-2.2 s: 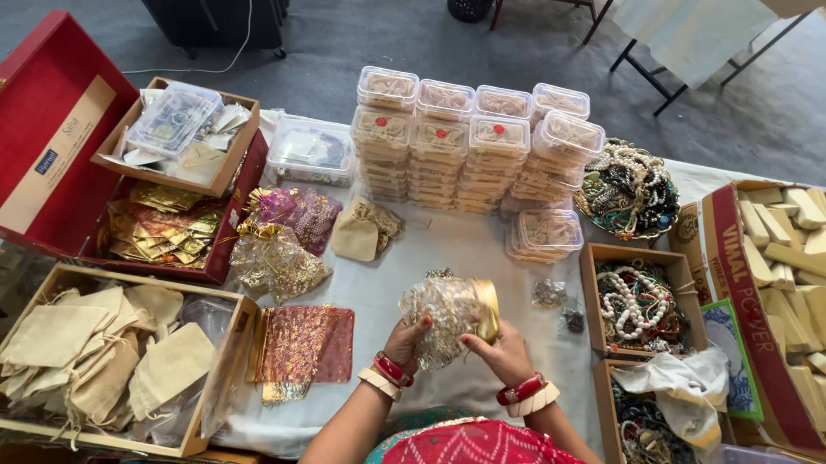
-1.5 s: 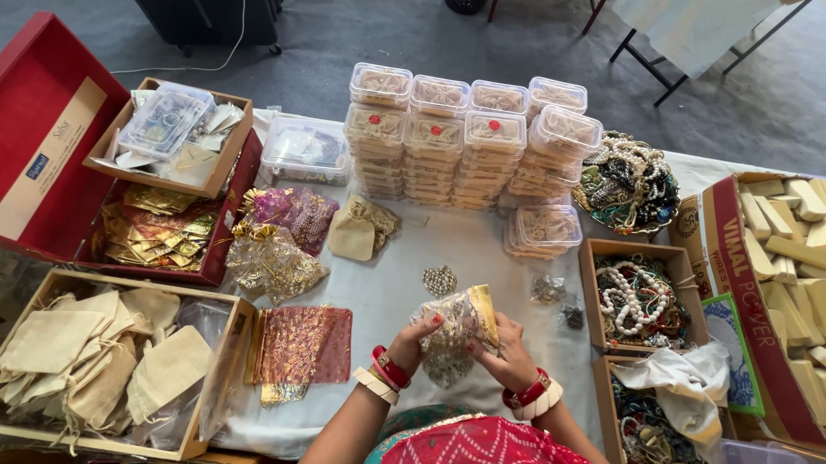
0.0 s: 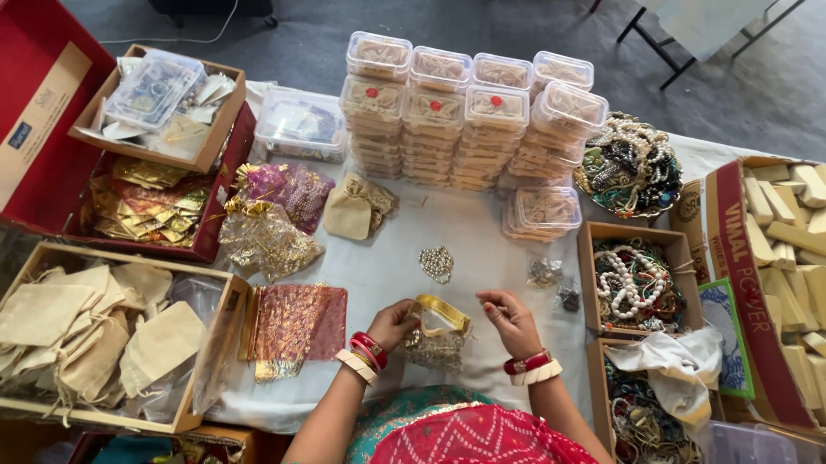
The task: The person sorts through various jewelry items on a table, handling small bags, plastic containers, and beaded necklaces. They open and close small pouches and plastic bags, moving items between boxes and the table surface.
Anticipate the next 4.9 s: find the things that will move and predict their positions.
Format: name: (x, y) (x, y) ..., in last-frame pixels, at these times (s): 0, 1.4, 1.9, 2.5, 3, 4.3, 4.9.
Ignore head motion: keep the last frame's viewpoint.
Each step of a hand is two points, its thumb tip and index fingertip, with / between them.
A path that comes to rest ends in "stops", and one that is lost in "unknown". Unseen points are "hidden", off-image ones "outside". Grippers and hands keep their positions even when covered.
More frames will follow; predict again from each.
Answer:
sheer gold drawstring pouch with jewelry: (438, 335) (429, 324) (426, 327) (431, 326) (431, 326) (299, 246) (298, 178)
left hand: (419, 322)/(424, 309) (393, 301)/(391, 297) (398, 305)/(396, 298) (378, 292)/(373, 293) (393, 307)/(362, 276) (287, 257)/(282, 261) (281, 192)/(273, 194)
right hand: (486, 305)/(479, 295) (469, 306)/(465, 286) (450, 300)/(445, 296) (477, 291)/(480, 289) (486, 303)/(503, 285) (480, 312)/(477, 319) (482, 316)/(479, 323)

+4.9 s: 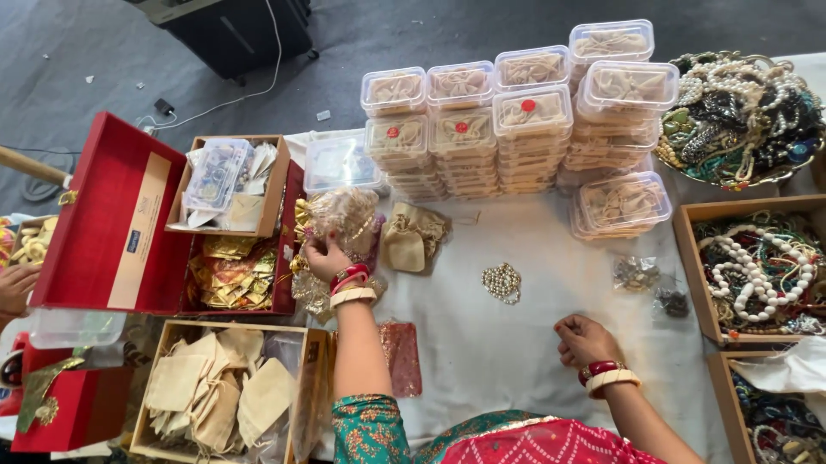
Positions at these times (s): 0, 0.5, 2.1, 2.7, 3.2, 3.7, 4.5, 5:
sheer gold drawstring pouch with jewelry: (342, 214) (359, 208) stops
red organza pouch with gold trim: (394, 358) (394, 358) (465, 354) (490, 319) (484, 303) (479, 291) (502, 317) (495, 306)
left hand: (329, 232)/(323, 235) (397, 250)/(392, 248) (476, 331)/(475, 323) (493, 314)/(497, 303) unknown
right hand: (559, 325)/(558, 332) (558, 326)/(556, 332) (554, 347)/(552, 344) outside outside outside outside outside

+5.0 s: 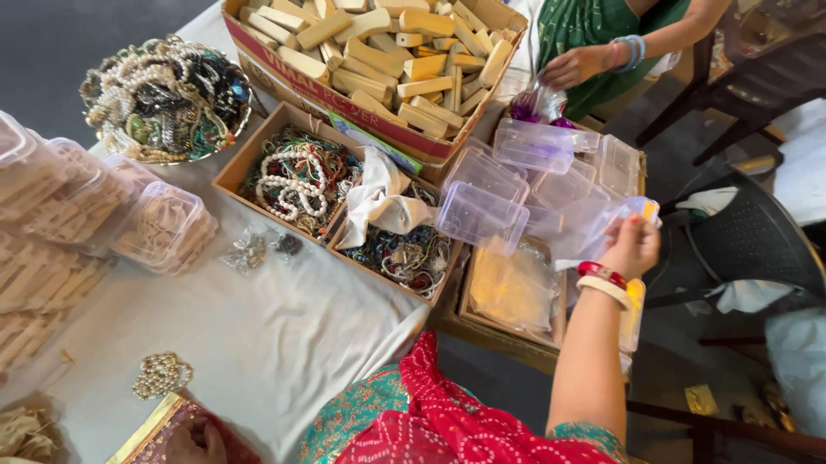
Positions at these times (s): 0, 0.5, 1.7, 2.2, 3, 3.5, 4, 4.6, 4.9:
red organza pouch with gold trim: (185, 436) outside stops
small pearl bead necklace: (161, 375) (161, 375) (161, 375) (161, 375) (161, 375) (161, 375) (161, 375) (203, 422) (248, 393)
small clear plastic bag: (594, 235) (312, 309) (231, 414) (235, 441) (201, 418) (258, 404) outside outside outside
left hand: (209, 423)/(203, 424) (277, 421)/(242, 380) (239, 429)/(230, 450) (220, 415)/(199, 415) (269, 391)/(267, 386) (185, 425)/(127, 441) outside outside outside
right hand: (632, 214)/(631, 218) (309, 265)/(301, 242) (252, 398)/(238, 396) (260, 445)/(248, 446) (260, 394)/(230, 410) (238, 405)/(211, 425) outside (227, 405)/(196, 420) (256, 386)/(237, 389)

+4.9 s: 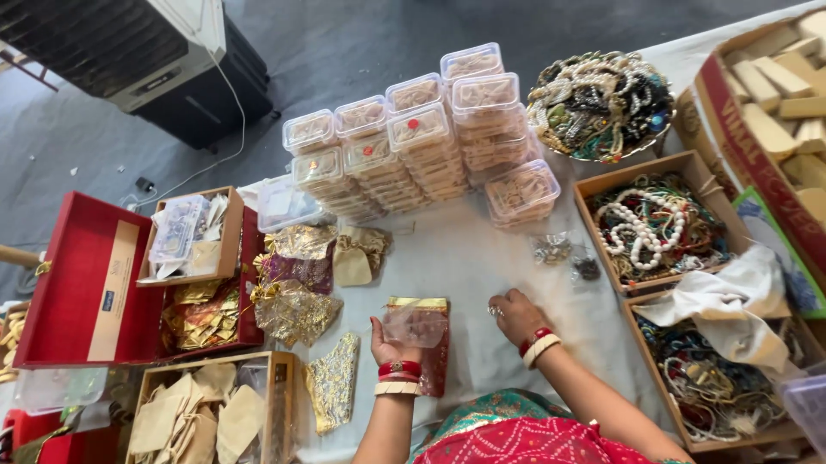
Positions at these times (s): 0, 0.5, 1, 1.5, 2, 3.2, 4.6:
small pearl bead necklace: (496, 312) (446, 329) (446, 333) (480, 329) (476, 332) (481, 333) (487, 331)
small clear plastic bag: (414, 326) (428, 330) (445, 334) (475, 318) (484, 308) (483, 314) (493, 309)
left hand: (371, 318)/(392, 308) (389, 324)/(420, 309) (409, 322)/(443, 303) (451, 320)/(451, 320) (445, 309)/(451, 304) (450, 308)/(465, 311) (464, 319)/(465, 300)
right hand: (501, 313)/(490, 302) (445, 334)/(438, 318) (464, 359)/(462, 307) (504, 308)/(500, 303) (496, 322)/(496, 313) (523, 308)/(523, 290) (539, 311)/(527, 295)

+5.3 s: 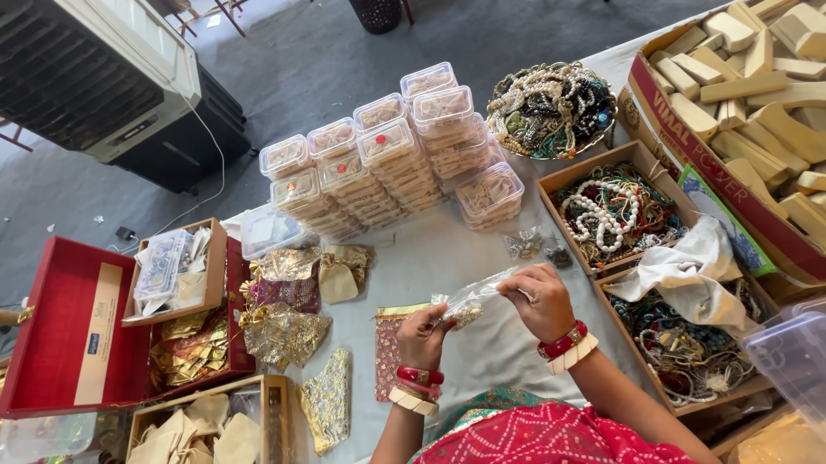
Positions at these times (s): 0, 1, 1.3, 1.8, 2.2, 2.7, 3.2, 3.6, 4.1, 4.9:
small pearl bead necklace: (462, 313) (471, 332) (471, 337) (475, 339) (466, 337) (478, 325) (484, 327) (475, 320) (462, 327) (460, 335)
small clear plastic bag: (475, 298) (457, 310) (460, 317) (465, 315) (457, 311) (474, 319) (481, 320) (473, 315) (459, 322) (455, 330)
left hand: (452, 320)/(442, 303) (448, 320)/(431, 306) (452, 323)/(449, 308) (462, 327)/(455, 305) (458, 326)/(448, 299) (463, 325)/(459, 308) (468, 329)/(469, 325) (470, 331)/(474, 324) (431, 319)/(431, 309) (421, 333)/(424, 320)
right hand: (502, 290)/(503, 286) (476, 318)/(468, 316) (478, 306)/(473, 302) (486, 298)/(480, 307) (475, 320)/(468, 283) (485, 305)/(484, 305) (493, 296)/(487, 298) (485, 299)/(481, 297) (464, 331)/(459, 322) (465, 335)/(463, 332)

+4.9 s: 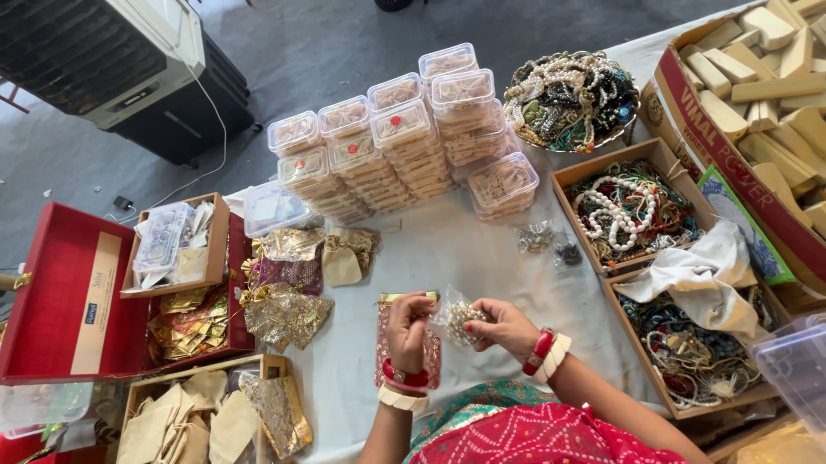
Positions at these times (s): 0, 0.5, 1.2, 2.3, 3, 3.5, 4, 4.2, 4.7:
small pearl bead necklace: (463, 322) (467, 324) (461, 334) (460, 334) (492, 321) (487, 327) (480, 326) stops
small clear plastic bag: (458, 317) (464, 321) (460, 334) (458, 335) (488, 321) (484, 327) (479, 326) stops
beige cloth drawstring pouch: hidden hidden hidden (220, 433) (228, 421) (202, 407) (396, 310) (410, 294) (409, 288)
left hand: (423, 319)/(428, 306) (445, 316)/(459, 313) (436, 322)/(462, 322) (382, 329)/(392, 334) (241, 437)/(227, 427) (196, 428)/(194, 431) (401, 328)/(389, 328) (431, 322)/(424, 316) (430, 308)/(427, 305)
right hand: (468, 322)/(466, 319) (476, 306)/(470, 297) (470, 312)/(464, 309) (460, 325)/(454, 322) (494, 312)/(493, 313) (488, 320)/(488, 322) (483, 319)/(484, 323) (485, 316)/(486, 319) (479, 322)/(479, 314)

